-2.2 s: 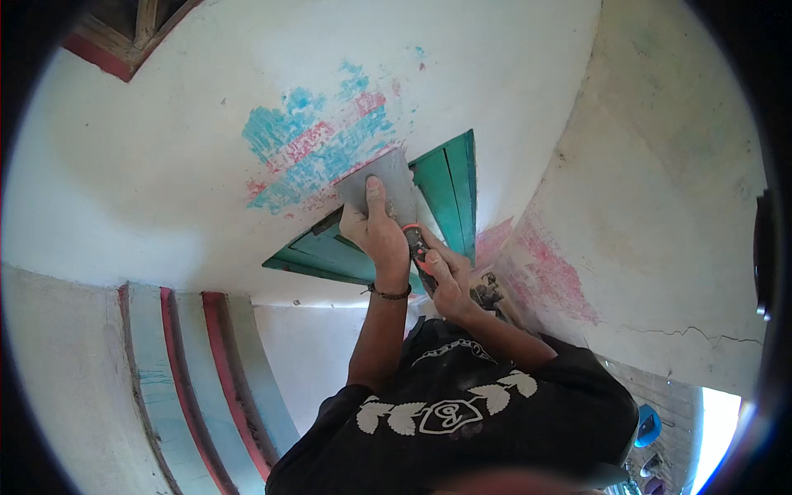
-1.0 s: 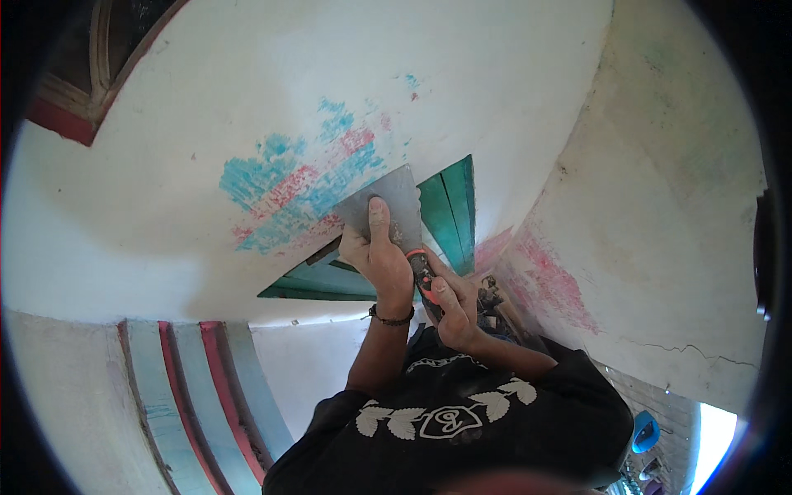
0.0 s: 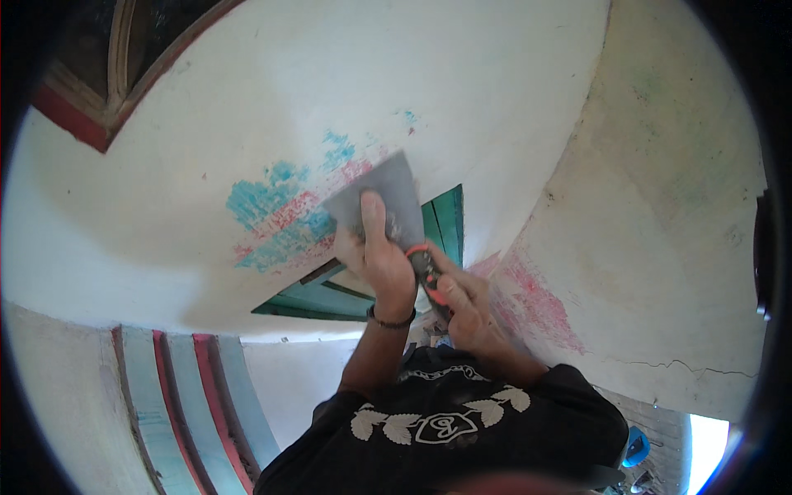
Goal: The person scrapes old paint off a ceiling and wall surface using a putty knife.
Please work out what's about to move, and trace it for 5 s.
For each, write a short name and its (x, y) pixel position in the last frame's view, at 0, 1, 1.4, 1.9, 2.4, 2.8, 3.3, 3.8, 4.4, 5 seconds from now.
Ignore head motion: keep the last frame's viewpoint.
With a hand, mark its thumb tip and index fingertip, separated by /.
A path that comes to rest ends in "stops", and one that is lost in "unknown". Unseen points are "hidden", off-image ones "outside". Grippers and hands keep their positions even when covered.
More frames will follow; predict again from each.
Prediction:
putty knife with black and orange handle: (401, 223) (411, 213) (413, 197) (407, 208) (398, 240) (401, 213) (394, 238) (386, 238) (382, 221) (386, 235)
left hand: (365, 194)/(373, 185) (370, 186)/(378, 176) (369, 172)/(379, 162) (369, 182)/(380, 172) (361, 208)/(372, 201) (356, 182)/(365, 171) (357, 208)/(370, 199) (346, 208)/(360, 197) (345, 189)/(351, 180) (347, 199)/(357, 189)
right hand: (445, 277)/(427, 241) (461, 263)/(440, 228) (468, 255)/(441, 221) (459, 265)/(433, 232) (448, 291)/(427, 258) (450, 264)/(427, 231) (442, 291)/(422, 257) (436, 290)/(411, 256) (438, 271)/(408, 241) (438, 281)/(410, 249)

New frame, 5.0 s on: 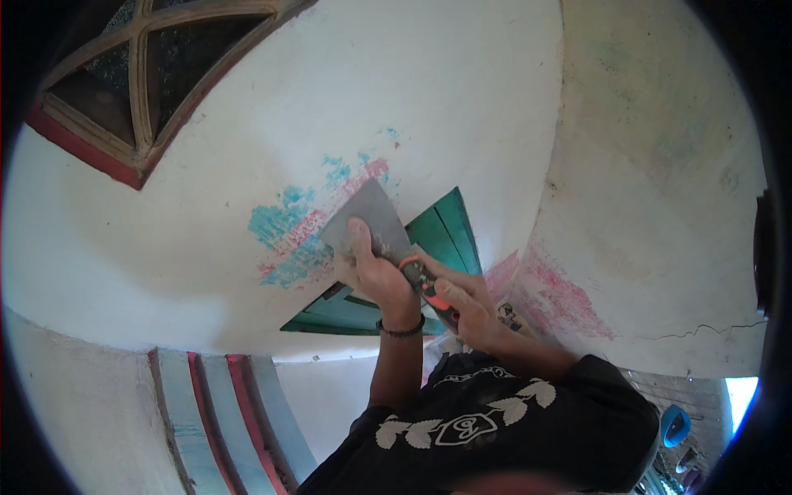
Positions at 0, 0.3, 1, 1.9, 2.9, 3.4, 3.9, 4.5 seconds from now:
putty knife with black and orange handle: (390, 241) (389, 244) (400, 240) (396, 247) (397, 240) (404, 252) (404, 243) (396, 232)
left hand: (350, 214)/(359, 204) (351, 213)/(362, 205) (362, 213)/(370, 202) (361, 226)/(369, 219) (362, 219)/(372, 210) (371, 227)/(380, 216) (369, 220)/(380, 208) (359, 208)/(364, 193)
right hand: (443, 277)/(415, 252) (443, 277)/(416, 253) (451, 277)/(427, 256) (446, 286)/(423, 265) (450, 280)/(424, 261) (453, 285)/(432, 266) (453, 283)/(432, 258) (448, 273)/(420, 250)

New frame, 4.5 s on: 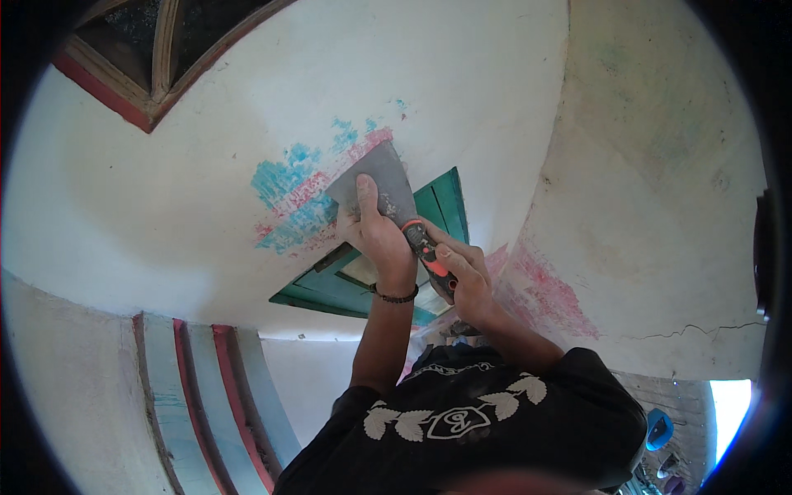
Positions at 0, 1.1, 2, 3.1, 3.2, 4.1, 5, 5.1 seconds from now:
putty knife with black and orange handle: (395, 205) (408, 222) (400, 214) (387, 208) (386, 208) (396, 226) (400, 202) (399, 199)
left hand: (361, 180)/(366, 168) (376, 195)/(381, 187) (367, 192)/(376, 188) (350, 183)/(362, 179) (350, 181)/(359, 176) (363, 198)/(373, 193) (370, 177)/(376, 166) (367, 172)/(374, 161)
right hand: (443, 247)/(417, 227) (452, 255)/(432, 231) (446, 255)/(424, 233) (438, 246)/(414, 229) (433, 252)/(409, 238) (443, 254)/(424, 229) (432, 267)/(432, 218) (431, 260)/(433, 211)

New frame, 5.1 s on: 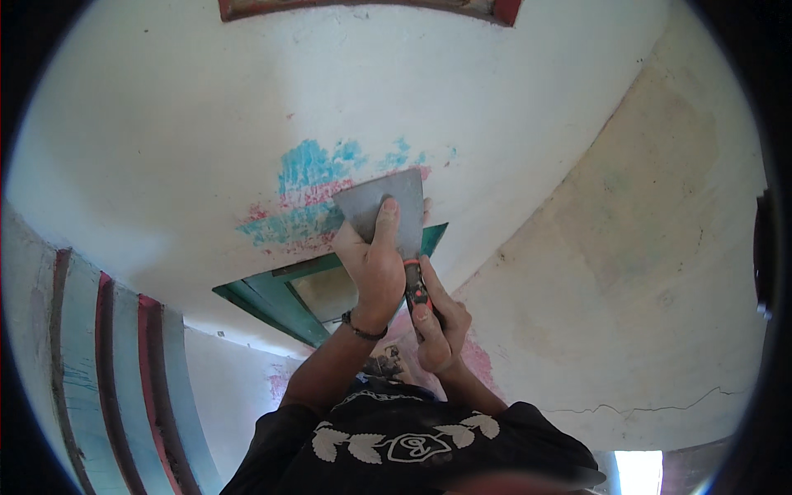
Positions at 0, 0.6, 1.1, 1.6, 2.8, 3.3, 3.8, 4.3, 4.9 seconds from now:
putty knife with black and orange handle: (407, 238) (405, 233) (403, 224) (402, 215) (370, 200) (361, 234) (360, 204) (356, 237) (341, 218)
left hand: (392, 201)/(398, 192) (397, 198)/(401, 187) (390, 183)/(397, 172) (393, 176)/(397, 167) (350, 163)/(349, 150) (353, 189)/(357, 177) (346, 152)/(349, 143) (346, 187)/(353, 178) (319, 165)/(327, 147)
right hand: (418, 305)/(427, 259) (420, 302)/(424, 260) (417, 291)/(424, 246) (418, 289)/(423, 243) (401, 284)/(407, 232) (388, 309)/(390, 257) (396, 291)/(392, 235) (382, 307)/(380, 254) (365, 300)/(361, 247)

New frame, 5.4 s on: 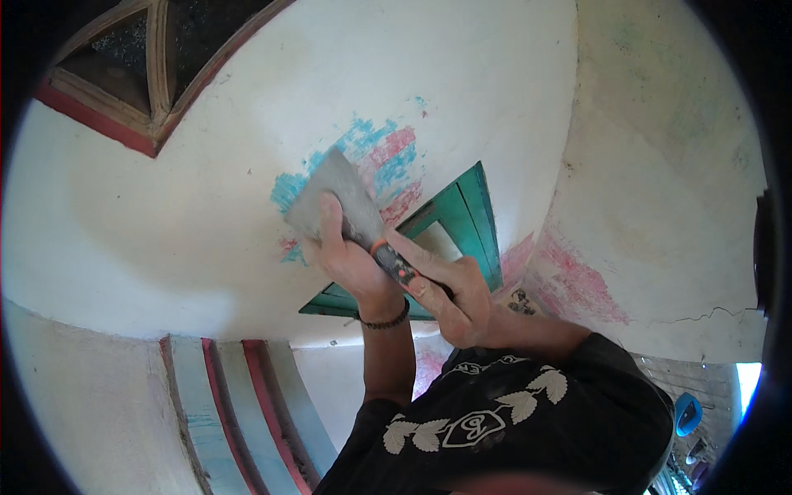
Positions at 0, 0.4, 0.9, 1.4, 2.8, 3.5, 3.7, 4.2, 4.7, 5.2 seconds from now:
putty knife with black and orange handle: (359, 225) (372, 218) (390, 209) (395, 197) (428, 161) (442, 153) (451, 160) (453, 166) (418, 178) (411, 192)
left hand: (316, 197)/(329, 172) (336, 194)/(333, 180) (358, 180)/(361, 167) (355, 170)/(365, 165) (393, 133)/(398, 121) (404, 120)/(413, 119) (413, 127)/(420, 125) (414, 129)/(426, 126) (389, 147)/(391, 137) (376, 150)/(379, 135)
right hand: (418, 278)/(400, 228) (432, 275)/(410, 231) (446, 264)/(427, 216) (456, 254)/(440, 209) (488, 218)/(467, 180) (498, 209)/(478, 173) (502, 219)/(480, 183) (500, 222)/(486, 177) (473, 230)/(457, 186) (465, 241)/(446, 201)

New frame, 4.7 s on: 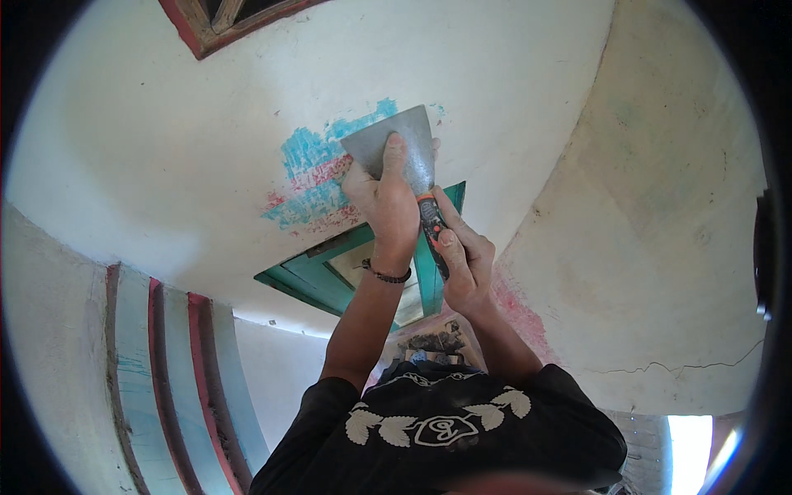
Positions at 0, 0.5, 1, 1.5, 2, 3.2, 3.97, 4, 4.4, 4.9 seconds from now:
putty knife with black and orange handle: (415, 176) (407, 185) (402, 161) (392, 202) (382, 198) (363, 206) (355, 223) (354, 220) (341, 205) (355, 222)
left hand: (399, 140)/(402, 134) (390, 138)/(394, 128) (385, 126)/(385, 122) (370, 156)/(377, 153) (365, 159)/(373, 156) (339, 178)/(342, 170) (329, 182)/(331, 173) (326, 180)/(329, 172) (315, 171)/(315, 163) (329, 193)/(330, 180)
right hand: (451, 233)/(444, 193) (443, 240)/(432, 203) (447, 229)/(434, 188) (428, 254)/(420, 212) (421, 256)/(416, 208) (404, 270)/(393, 224) (393, 270)/(383, 227) (394, 268)/(384, 224) (389, 264)/(377, 217) (394, 277)/(382, 236)

